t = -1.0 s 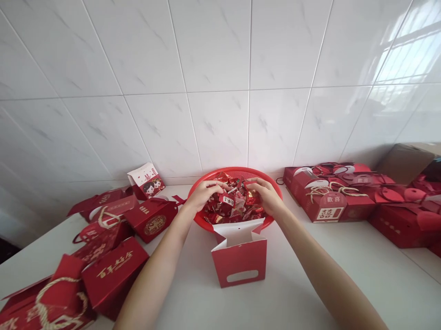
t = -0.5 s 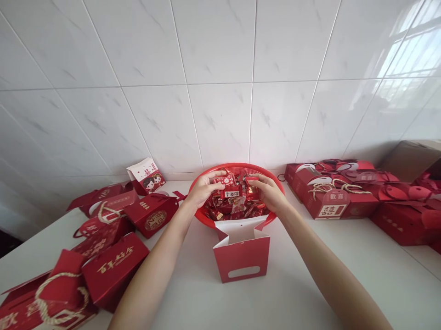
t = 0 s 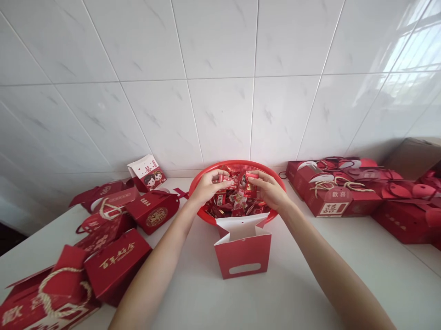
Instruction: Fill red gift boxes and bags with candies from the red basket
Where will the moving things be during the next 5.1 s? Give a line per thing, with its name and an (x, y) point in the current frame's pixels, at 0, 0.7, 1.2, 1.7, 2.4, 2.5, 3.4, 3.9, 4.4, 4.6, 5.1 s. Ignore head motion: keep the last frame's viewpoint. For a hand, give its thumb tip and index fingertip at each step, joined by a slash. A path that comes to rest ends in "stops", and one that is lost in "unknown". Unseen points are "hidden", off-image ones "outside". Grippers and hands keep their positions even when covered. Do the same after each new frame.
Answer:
bunch of red wrapped candies: (251, 182) (261, 175) (262, 178) (260, 175) (256, 173) (255, 174) (261, 167) (240, 192) (263, 215) (266, 213) (259, 202)
left hand: (235, 183)/(229, 177) (247, 218)/(250, 218) (235, 205)/(238, 202) (249, 205)/(250, 204) (245, 183)/(240, 196) (242, 179)/(238, 193) (236, 226)/(236, 236) (238, 241)/(240, 217) (240, 245)/(245, 215) (238, 244)/(241, 218) (238, 245)/(242, 218)
right hand: (246, 179)/(246, 179) (256, 172)/(260, 171) (258, 172)/(261, 172) (262, 172)/(266, 172) (257, 171)/(259, 170) (255, 170)/(258, 169) (264, 168)/(270, 156) (248, 199)/(244, 186) (269, 226)/(254, 221) (261, 222)/(246, 219) (249, 212)/(234, 213)

